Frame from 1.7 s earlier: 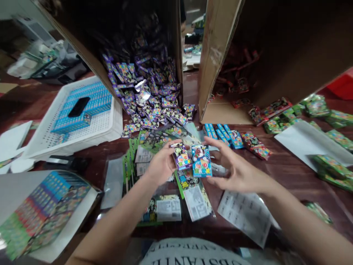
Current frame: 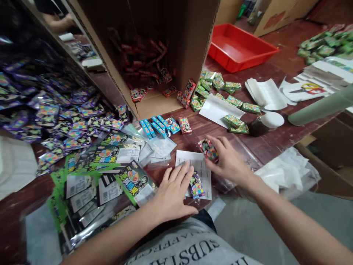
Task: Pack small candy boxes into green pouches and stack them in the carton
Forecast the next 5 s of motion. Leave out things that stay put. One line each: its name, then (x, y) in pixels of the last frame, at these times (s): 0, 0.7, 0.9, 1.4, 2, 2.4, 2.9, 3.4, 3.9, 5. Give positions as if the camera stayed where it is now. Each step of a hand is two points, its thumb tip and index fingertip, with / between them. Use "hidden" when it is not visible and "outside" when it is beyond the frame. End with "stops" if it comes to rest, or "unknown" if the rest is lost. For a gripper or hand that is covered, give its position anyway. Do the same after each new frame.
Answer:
blue candy box: (184, 193) (180, 186) (180, 186) (180, 186) (180, 186) (180, 186) (180, 186) (173, 208) (170, 202) hidden
purple candy box: (196, 185) (196, 185) (196, 185) (196, 185) (196, 185) (196, 185) (196, 185) (190, 199) (185, 197) (178, 195)
red candy box: (208, 150) (208, 180) (210, 181) (213, 183) (204, 176) stops
green candy box: (228, 165) (232, 165) (234, 168) (239, 175) (224, 176) (222, 181) (217, 174) (217, 174) (217, 174) (214, 179)
green and black printed pouch: (138, 184) (138, 184) (138, 184) (138, 184) (145, 195) (140, 203) (140, 215) (144, 225) (139, 218) (156, 206)
left hand: (197, 208)/(195, 169) (213, 190)/(211, 164) (213, 192)/(211, 170) (217, 194)/(215, 168) (138, 217)/(163, 185) (139, 216)/(150, 188) (146, 231)/(145, 197) (154, 240)/(151, 199) (150, 231)/(144, 194) (162, 219)/(162, 188)
right hand: (205, 158)/(204, 137) (228, 174)/(233, 148) (236, 171)/(236, 164) (239, 172)/(243, 174) (226, 200)/(219, 160) (219, 205)/(213, 161) (194, 213)/(182, 173) (185, 219)/(166, 195) (178, 217)/(166, 188) (206, 206)/(194, 168)

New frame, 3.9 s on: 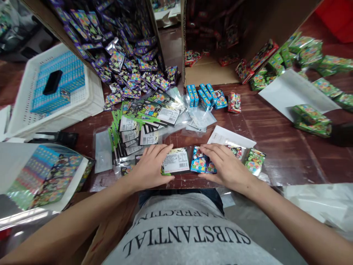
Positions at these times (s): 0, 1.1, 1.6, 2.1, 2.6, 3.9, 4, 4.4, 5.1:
purple candy box: (211, 166) (201, 163) hidden hidden hidden hidden hidden hidden hidden
red candy box: (236, 152) (236, 156) (219, 171) (196, 163) hidden hidden hidden hidden hidden
green candy box: (254, 162) (250, 163) (237, 172) (206, 160) (193, 156) hidden hidden hidden hidden
green and black printed pouch: (167, 161) (180, 161) (182, 164) (173, 162) (168, 162) (185, 164) (185, 163) (186, 161) (188, 161)
left hand: (172, 176)/(174, 147) (182, 173)/(190, 150) (186, 181)/(192, 150) (175, 177)/(179, 149) (169, 175)/(172, 149) (185, 151)/(183, 135) (183, 149)/(182, 135) (181, 133)/(182, 134) (188, 137)/(188, 137)
right hand: (200, 176)/(197, 148) (230, 182)/(232, 143) (228, 191)/(221, 160) (200, 185)/(190, 148) (198, 169)/(191, 143) (202, 146)/(198, 137) (203, 146)/(204, 134) (202, 144)/(201, 138) (202, 139)/(201, 141)

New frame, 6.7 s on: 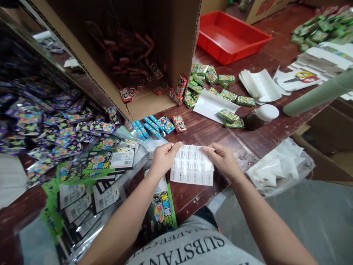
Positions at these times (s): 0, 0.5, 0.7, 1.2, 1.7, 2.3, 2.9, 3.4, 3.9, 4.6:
green and black printed pouch: (160, 204) (160, 204) (160, 204) (160, 204) (160, 204) (159, 213) (153, 223) (131, 182) (152, 231) (152, 235)
white sticker sheet: (192, 165) (195, 157) (195, 158) (196, 155) (197, 156) (196, 161) stops
left hand: (181, 144)/(178, 154) (197, 162)/(200, 159) (196, 161)/(201, 157) (196, 159)/(199, 156) (198, 160)/(201, 153) (148, 185)/(151, 185) (147, 193)/(150, 192) (101, 204)/(84, 184) (138, 216)/(132, 199) (140, 210)/(141, 207)
right hand: (202, 148)/(206, 155) (204, 147)/(205, 147) (204, 146)/(206, 146) (209, 140)/(209, 142) (207, 137)/(209, 121) (157, 180)/(155, 152) (153, 189)/(135, 172) (170, 184)/(182, 153) (155, 201)/(166, 171) (154, 204)/(157, 165)

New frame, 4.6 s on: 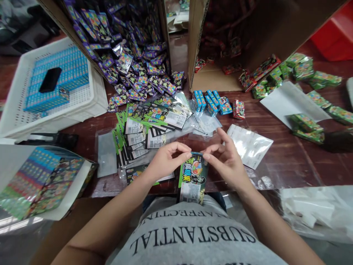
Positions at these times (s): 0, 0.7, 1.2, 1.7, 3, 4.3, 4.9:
green and black printed pouch: (192, 179) (194, 179) (191, 182) (66, 175) (63, 175) hidden hidden
green and black printed pouch: hidden hidden hidden hidden (152, 117) (164, 174) (177, 155)
left hand: (190, 156)/(190, 155) (193, 159)/(193, 157) (184, 161)/(185, 156) (73, 191)/(47, 175) (81, 169)/(48, 162) (176, 174)/(179, 160) (170, 148)/(164, 138)
right hand: (205, 156)/(218, 128) (209, 157)/(207, 152) (195, 161)/(193, 158) unknown

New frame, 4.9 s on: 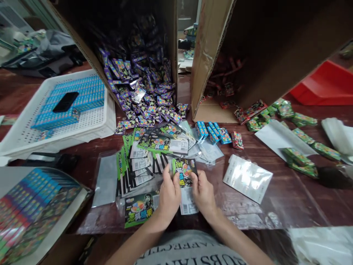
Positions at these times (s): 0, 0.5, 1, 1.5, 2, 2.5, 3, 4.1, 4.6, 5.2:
green and black printed pouch: (185, 185) (184, 184) (184, 184) (184, 184) (184, 184) (184, 184) (184, 184) (184, 184) (184, 196) (158, 197)
blue candy box: (201, 130) (198, 128) (221, 169) (238, 208) (237, 200) (201, 189) (201, 189) (201, 189) (201, 189) (196, 192)
purple candy box: hidden hidden (202, 166) (218, 201) (217, 198) stops
red candy box: (238, 140) (238, 140) (238, 140) (238, 140) (238, 140) (238, 140) (250, 145) (235, 216) (227, 213) (227, 213)
green candy box: (302, 169) (302, 169) (302, 169) (302, 169) (302, 169) (302, 169) (300, 159) (261, 216) (247, 219) (246, 210)
left hand: (177, 177)/(171, 165) (180, 120)/(169, 106) (201, 174)/(204, 146) (217, 212)/(225, 188) (211, 221)/(221, 172) (225, 156)/(233, 132) (249, 153)/(261, 133) (234, 223)/(257, 203) (181, 192)/(211, 203) (156, 211)/(166, 181)
right hand: (192, 175)/(189, 175) (198, 137)/(193, 120) (229, 187)/(230, 157) (239, 227)/(244, 195) (237, 219)/(245, 184) (232, 180)/(239, 149) (295, 165)/(307, 148) (279, 214)/(259, 216) (233, 239)/(243, 195) (195, 209)/(196, 178)

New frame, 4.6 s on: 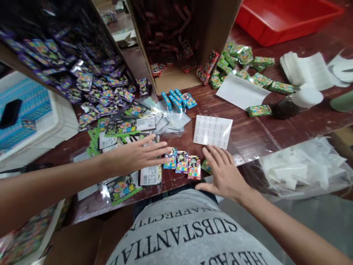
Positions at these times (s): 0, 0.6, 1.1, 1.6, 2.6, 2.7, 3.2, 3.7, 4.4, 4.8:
green and black printed pouch: (150, 166) (129, 175) (139, 175) (148, 175) (150, 175) (152, 174) (155, 172) (160, 166) (164, 162) (169, 159)
blue candy box: (170, 158) (166, 160) (164, 164) (168, 167) hidden hidden hidden hidden hidden hidden
red candy box: (194, 167) (194, 167) (194, 167) (194, 167) (177, 167) (175, 167) (176, 165) hidden hidden hidden
green candy box: (207, 166) (205, 160) (203, 164) (200, 168) hidden hidden (182, 162) (180, 156) (178, 129) (178, 129)
left hand: (146, 164)/(172, 163) (129, 186)/(133, 159) (140, 189)/(134, 164) (156, 190)/(151, 161) (160, 187)/(160, 159) (162, 186)/(160, 158) (166, 184)/(163, 156) (171, 174)/(166, 149) (165, 145)/(165, 135) (170, 139)/(167, 132)
right hand: (199, 185)/(204, 149) (166, 174)/(161, 148) (164, 181)/(153, 156) (195, 192)/(191, 148) (175, 180)/(166, 161) (174, 183)/(165, 157) (181, 180)/(168, 149) (186, 166)/(174, 147) (185, 139)/(170, 123) (187, 135)/(166, 124)

